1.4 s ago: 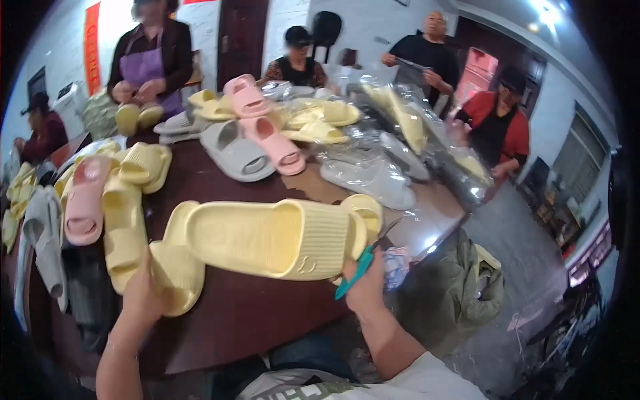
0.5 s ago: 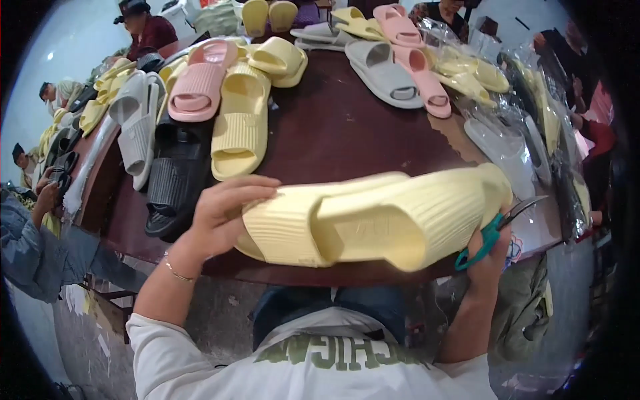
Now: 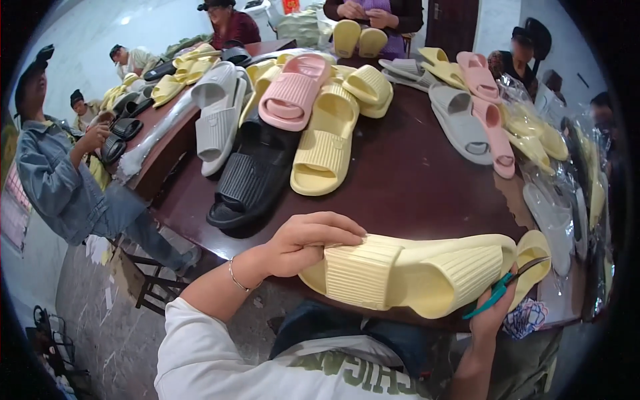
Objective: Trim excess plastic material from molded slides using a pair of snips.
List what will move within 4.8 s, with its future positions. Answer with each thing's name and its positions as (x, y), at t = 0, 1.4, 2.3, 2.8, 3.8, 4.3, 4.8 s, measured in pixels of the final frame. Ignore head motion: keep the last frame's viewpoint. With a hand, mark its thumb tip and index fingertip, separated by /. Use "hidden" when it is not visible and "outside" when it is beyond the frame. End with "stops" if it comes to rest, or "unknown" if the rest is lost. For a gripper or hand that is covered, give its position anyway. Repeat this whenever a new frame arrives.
teal-handled snips: (502, 286) (441, 294) (480, 253) (504, 160) (445, 242) (491, 252) (459, 266)
yellow ribbed slide: (445, 275) (245, 75) stops
yellow ribbed slide: (370, 270) (240, 99) stops
light gray ribbed slide: hidden (439, 96) (439, 96) (446, 107) (396, 118) (391, 226) (409, 234)
light gray ribbed slide: hidden (453, 105) (453, 105) (463, 131) (368, 192) (372, 233) (364, 225)
blue-bordered white sticker: hidden hidden hidden hidden hidden (352, 218) (380, 239)
right hand: (485, 278)/(507, 257) (425, 303)/(448, 269) (463, 240)/(484, 226) (496, 154)/(506, 145) (417, 245)/(429, 230) (474, 249)/(492, 234) (443, 265)/(457, 247)

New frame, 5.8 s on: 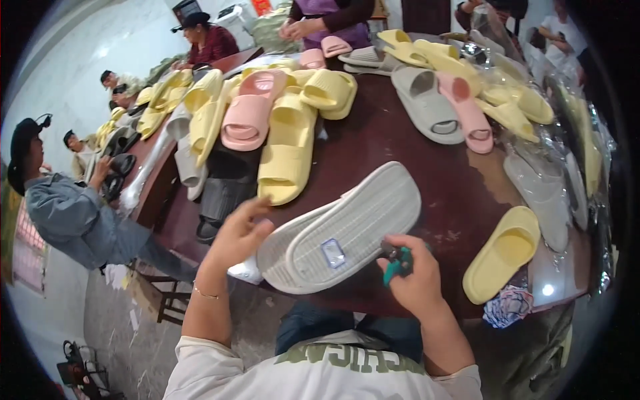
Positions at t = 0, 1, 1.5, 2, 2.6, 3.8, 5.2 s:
teal-handled snips: (397, 261) (379, 245) (409, 236) (530, 326) (467, 303) (409, 251) (400, 250)
light gray ribbed slide: (352, 225) (386, 176) (392, 187) (372, 194) (389, 196) (393, 191) (385, 189)
light gray ribbed slide: (300, 245) (349, 192) (350, 196) (338, 201) (341, 208) (348, 206) (346, 209)
blue-bordered white sticker: (333, 253) (368, 237) (384, 230) (368, 234) (381, 239) (390, 235) (389, 233)
left hand: (263, 216)/(257, 190) (351, 256)/(348, 232) (342, 251)/(340, 222) (333, 246)/(331, 220) (343, 254)/(341, 226) (352, 255)/(350, 223) (348, 256)/(345, 223)
right hand: (386, 262)/(396, 239) (380, 251)/(385, 231) (401, 229)/(416, 217) (528, 320)/(542, 309) (450, 294)/(467, 283) (395, 256)/(410, 238) (386, 250)/(400, 235)

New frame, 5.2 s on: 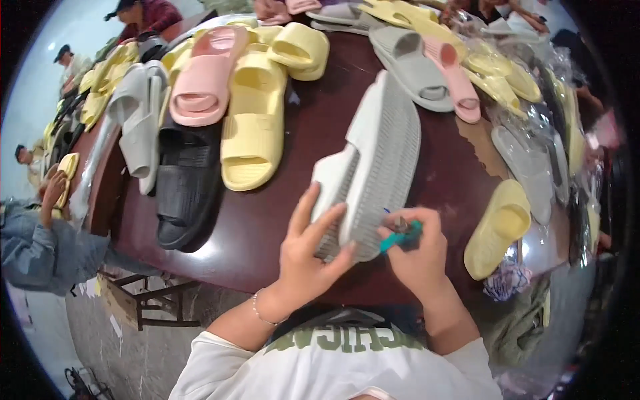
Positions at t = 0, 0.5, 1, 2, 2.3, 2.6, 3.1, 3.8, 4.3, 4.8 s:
teal-handled snips: (402, 234) (411, 241) (433, 215) (492, 285) (477, 272) (450, 229) (452, 213) (471, 204) (453, 205) (484, 184)
light gray ribbed slide: (383, 165) (393, 159) (381, 166) (376, 170) (365, 164) (387, 165) (376, 166) (399, 201) (345, 231) (391, 142)
light gray ribbed slide: (336, 190) (355, 191) (334, 192) (334, 181) (318, 182) (341, 197) (329, 193) (343, 205) (250, 223) (286, 159)
left hand: (344, 246)/(338, 209) (365, 250)/(358, 210) (342, 241)/(338, 205) (331, 243)/(326, 206) (330, 239)/(320, 203) (351, 241)/(319, 189) (334, 232)/(308, 183) (292, 260)/(277, 219) (182, 244)/(171, 207) (206, 242)/(195, 222)
right hand: (384, 234)/(402, 217) (399, 231)/(413, 224) (404, 216)/(426, 198) (492, 301)/(500, 286) (478, 268)/(491, 260) (431, 221)/(444, 210) (434, 220)/(439, 207) (466, 188)/(475, 186) (432, 204)/(446, 186) (465, 174)/(483, 167)

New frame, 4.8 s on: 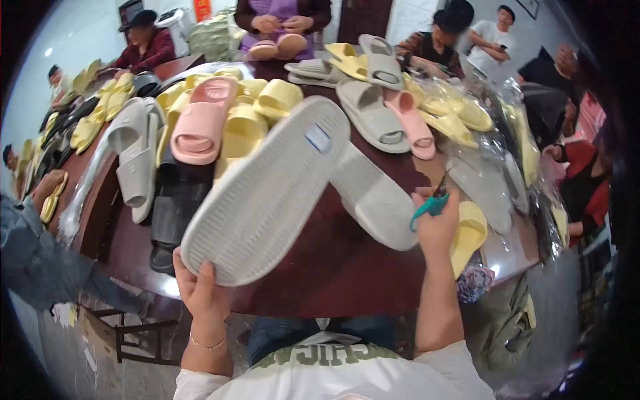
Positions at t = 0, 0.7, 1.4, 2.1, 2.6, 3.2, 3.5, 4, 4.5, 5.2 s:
teal-handled snips: (434, 203) (387, 220) (399, 235) (408, 227) (494, 255) (472, 283) (471, 282) (387, 252) (440, 239) (430, 235)
light gray ribbed slide: (372, 197) (372, 197) (372, 197) (372, 197) (372, 197) (372, 197) (372, 197) (324, 206) (345, 208) (347, 232)
light gray ribbed slide: (266, 192) (326, 249) (332, 251) (331, 253) (337, 250) (337, 259) (334, 250) (244, 216) (210, 190) (253, 243)
blue-bordered white sticker: (318, 138) (356, 181) (385, 217) (386, 217) (475, 236) hidden hidden hidden hidden hidden
left hand: (199, 259)/(189, 243) (269, 288)/(256, 265) (273, 288)/(261, 267) (270, 289)/(254, 272) (268, 279)/(254, 261) (286, 285)/(272, 266) (277, 274)/(267, 258) (202, 275)/(188, 260) (185, 267)/(172, 260) (180, 272)/(171, 265)
right hand: (416, 197)/(432, 189) (392, 224)/(393, 204) (401, 238)/(398, 222) (400, 228)/(410, 213) (480, 246)/(501, 232) (465, 288)/(480, 264) (463, 277)/(474, 265) (375, 260)/(387, 233) (417, 241)/(431, 224) (416, 237)/(429, 221)

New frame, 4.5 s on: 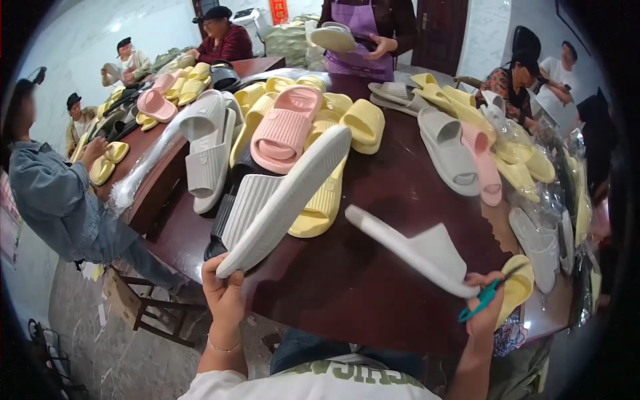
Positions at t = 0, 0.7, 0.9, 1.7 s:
teal-handled snips: (488, 294) (479, 286) stops
light gray ribbed slide: (415, 252) (404, 271) (404, 273) (411, 286)
light gray ribbed slide: (282, 203) (314, 264) (319, 268) (340, 283)
left hand: (239, 271)/(227, 262) (233, 275)/(226, 266) (252, 270)/(246, 255) (283, 272)/(277, 237)

